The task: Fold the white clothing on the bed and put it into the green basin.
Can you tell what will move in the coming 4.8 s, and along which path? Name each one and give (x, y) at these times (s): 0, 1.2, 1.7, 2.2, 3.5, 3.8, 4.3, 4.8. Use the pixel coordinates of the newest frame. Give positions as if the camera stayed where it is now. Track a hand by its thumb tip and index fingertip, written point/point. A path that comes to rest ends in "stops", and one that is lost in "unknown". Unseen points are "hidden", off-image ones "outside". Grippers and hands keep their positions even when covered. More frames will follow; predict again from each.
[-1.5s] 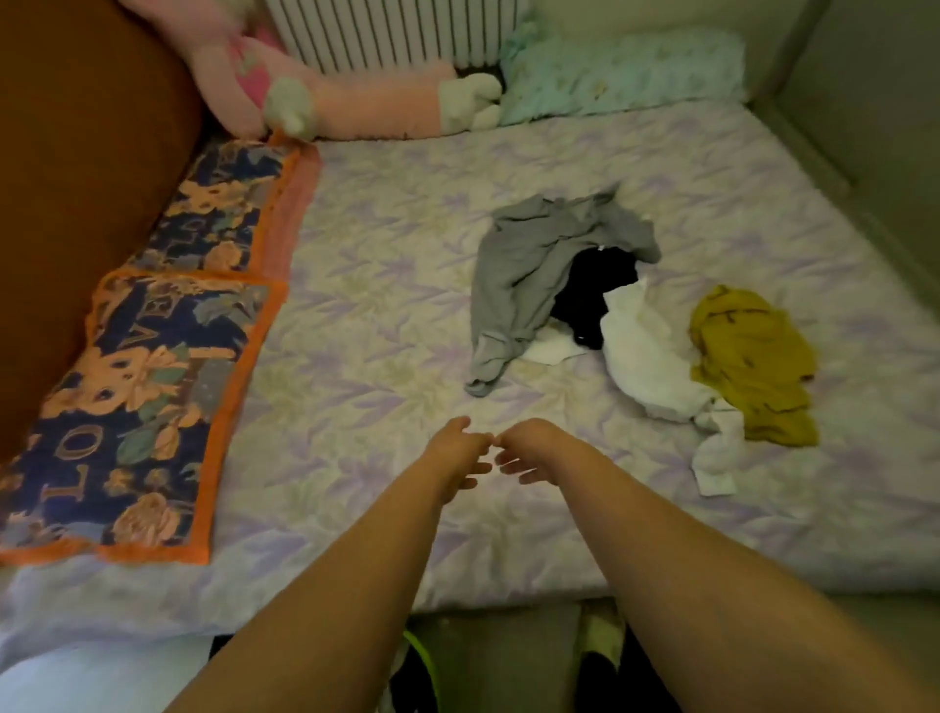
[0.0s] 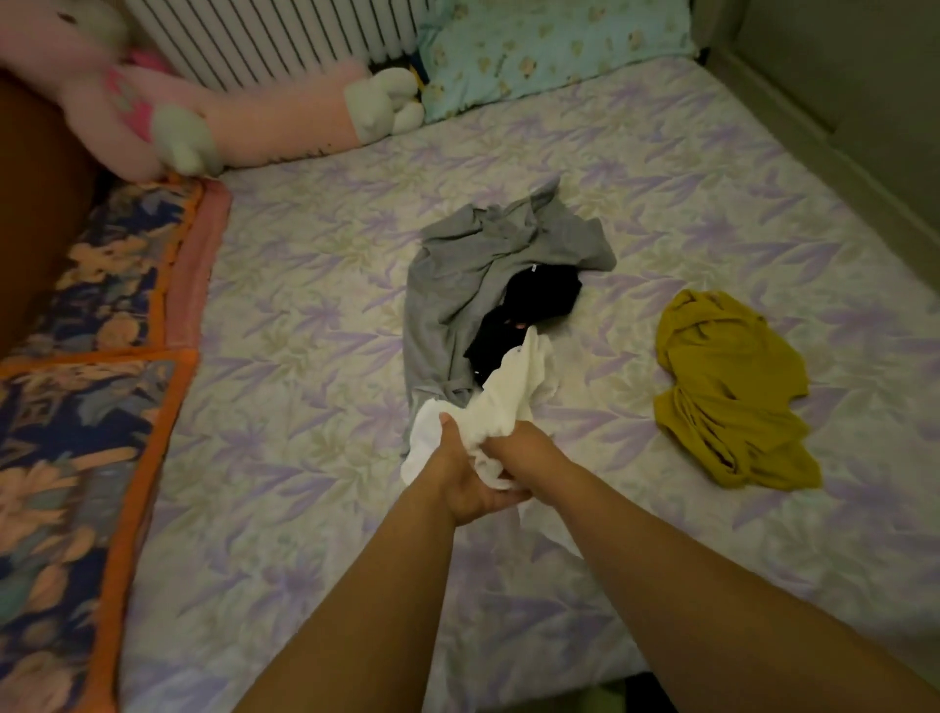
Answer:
white garment: (492, 412) outside outside hidden outside outside outside outside

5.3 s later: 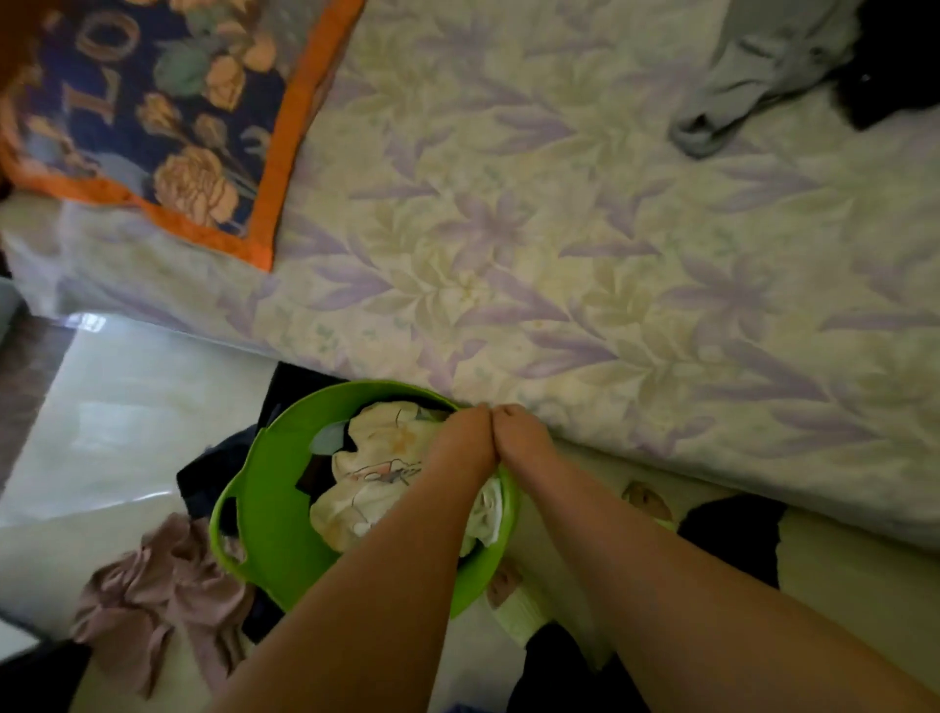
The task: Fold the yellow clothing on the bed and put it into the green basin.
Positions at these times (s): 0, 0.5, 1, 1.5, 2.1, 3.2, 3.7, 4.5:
yellow garment: hidden hidden hidden outside outside (489, 175) (342, 402) (418, 517)
left hand: (483, 432)/(485, 418) (906, 296)/(885, 261) outside outside outside (437, 172)/(545, 220) (338, 404)/(347, 413) (386, 459)/(387, 447)
right hand: (499, 412)/(492, 419) (915, 307)/(904, 286) outside outside outside/(911, 225) (494, 131)/(491, 160) (345, 467)/(356, 423) (396, 476)/(402, 458)

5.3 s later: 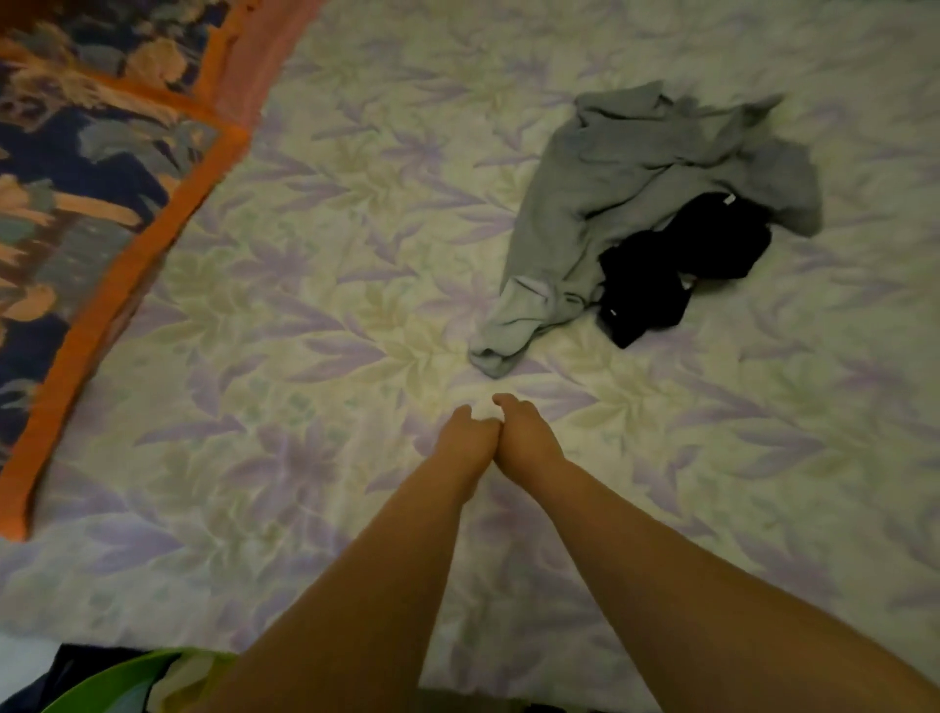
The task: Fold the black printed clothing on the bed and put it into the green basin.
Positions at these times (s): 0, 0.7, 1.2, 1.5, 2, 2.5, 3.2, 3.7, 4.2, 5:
black garment with pink bear print: (643, 287) (643, 287) (637, 284) (570, 328) (454, 426) (355, 470) (178, 574) (133, 696) outside outside
left hand: (499, 416)/(478, 406) (566, 343)/(567, 339) (552, 317)/(553, 353) (522, 321)/(547, 360) (414, 406)/(418, 418) (309, 455)/(323, 455) (7, 637)/(148, 590) outside outside (170, 589)/(203, 592)
right hand: (493, 423)/(497, 390) (650, 293)/(661, 263) (599, 298)/(588, 314) (548, 359)/(519, 369) (518, 429)/(526, 422) (404, 440)/(392, 432) (100, 605)/(77, 635) outside outside (191, 601)/(198, 584)

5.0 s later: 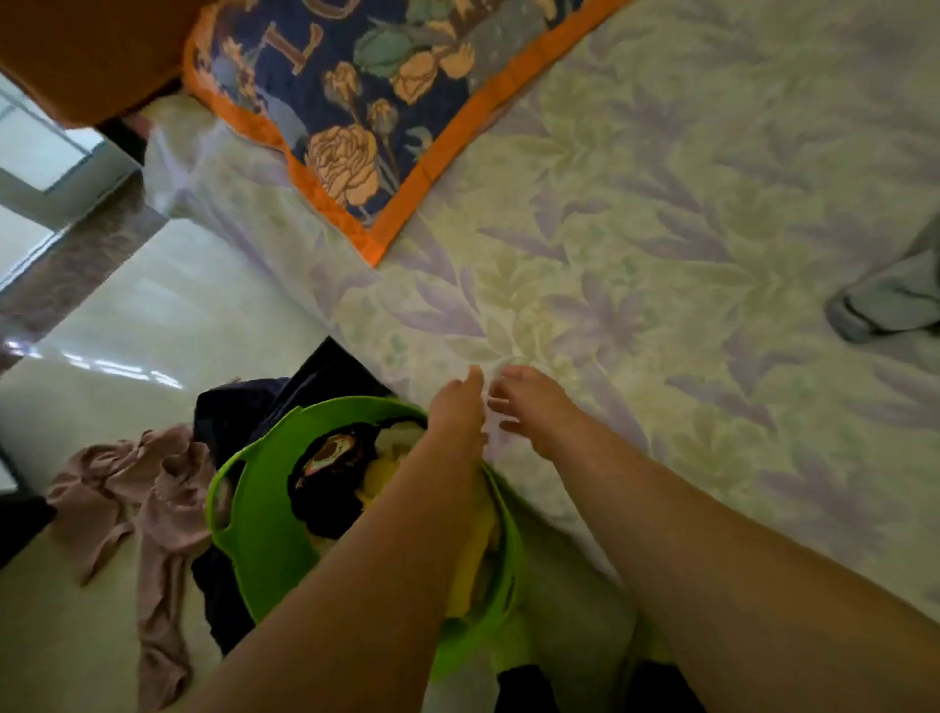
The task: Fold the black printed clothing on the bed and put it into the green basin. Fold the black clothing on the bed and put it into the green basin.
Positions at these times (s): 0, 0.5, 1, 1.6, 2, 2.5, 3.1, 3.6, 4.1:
plain black garment with white tag: outside outside outside outside outside (750, 346) (454, 326) (340, 454) (290, 532)
left hand: (475, 370)/(481, 387) (913, 309)/(870, 319) outside outside (820, 333)/(783, 343) (606, 322)/(603, 334) (392, 324)/(475, 358) (348, 435)/(360, 449) (319, 559)/(316, 563)
right hand: (494, 389)/(490, 379) (921, 335)/(907, 314) outside outside (775, 387)/(764, 385) (772, 312)/(714, 319) (504, 303)/(464, 313) (359, 400)/(378, 418) (327, 489)/(368, 467)

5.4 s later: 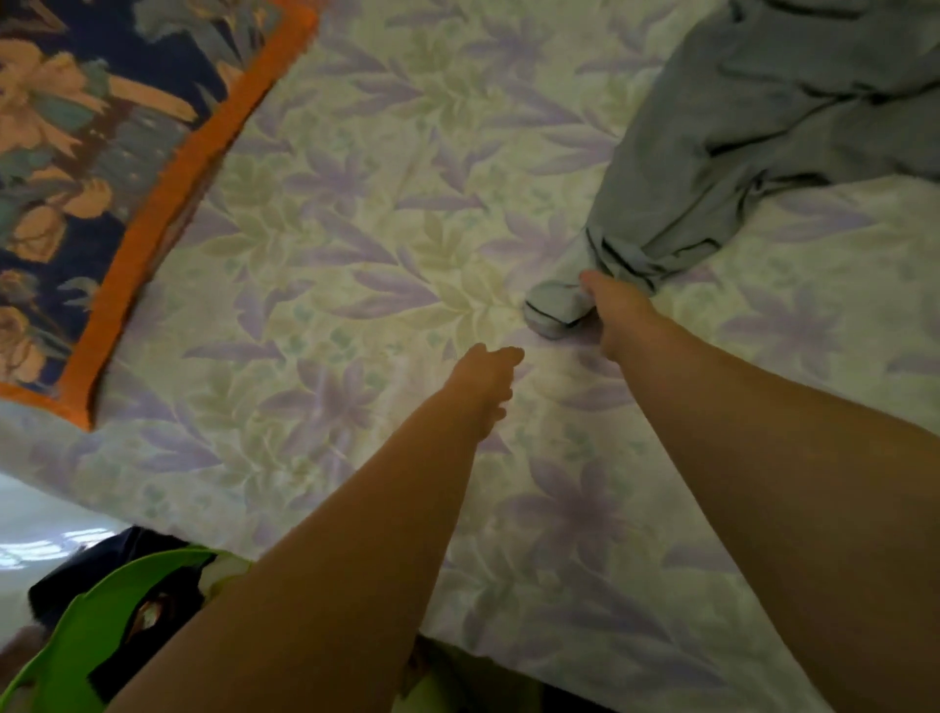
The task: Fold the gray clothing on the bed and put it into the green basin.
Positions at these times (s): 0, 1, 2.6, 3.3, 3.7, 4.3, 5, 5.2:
gray garment: (742, 125) (753, 242) outside outside outside outside outside outside
left hand: (520, 350)/(490, 347) (590, 398)/(597, 398) unknown
right hand: (580, 278)/(583, 287) (748, 348)/(670, 340) unknown

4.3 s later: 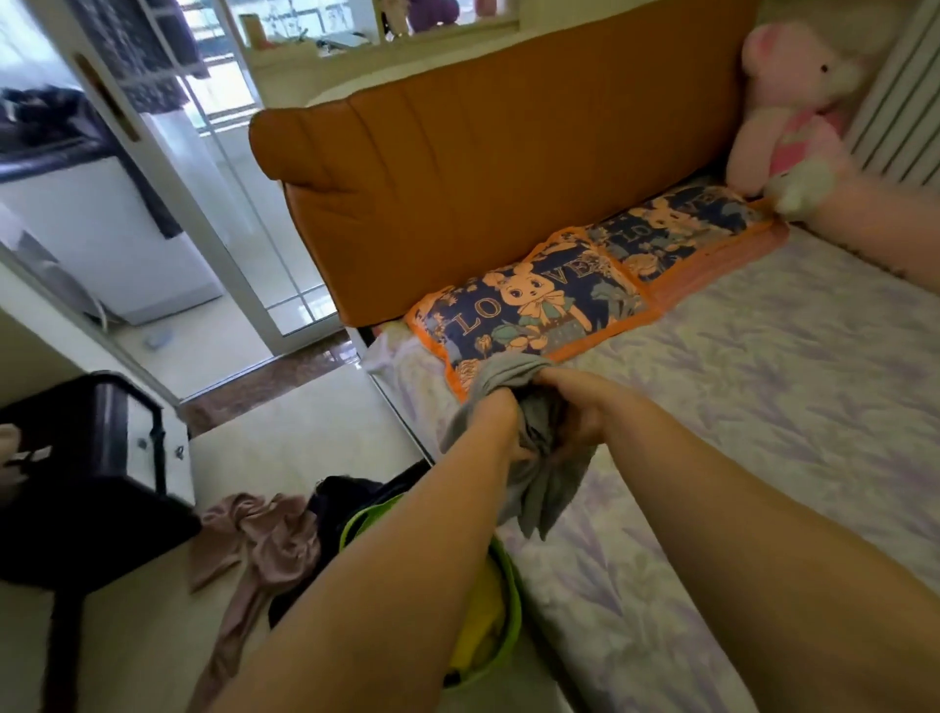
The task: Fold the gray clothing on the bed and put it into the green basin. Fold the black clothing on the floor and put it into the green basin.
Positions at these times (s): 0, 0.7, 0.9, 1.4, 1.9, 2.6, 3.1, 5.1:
gray garment: (529, 434) (429, 483) (415, 492) (409, 600) (409, 600) (409, 600) (409, 600) hidden
large black garment: (338, 515) (338, 515) (338, 515) (338, 515) (338, 515) (338, 515) (338, 515) (150, 377)
left hand: (523, 488)/(486, 473) (395, 491)/(394, 508) (371, 518)/(370, 524) (357, 539)/(358, 539) (370, 476)/(372, 480) (303, 437)/(309, 442) (304, 442)/(310, 449) (169, 328)/(186, 334)
right hand: (527, 382)/(524, 408) (406, 464)/(400, 481) (393, 492)/(386, 507) (388, 521)/(399, 527) (382, 471)/(386, 480) (305, 432)/(298, 428) (302, 437)/(303, 435) (178, 409)/(194, 424)

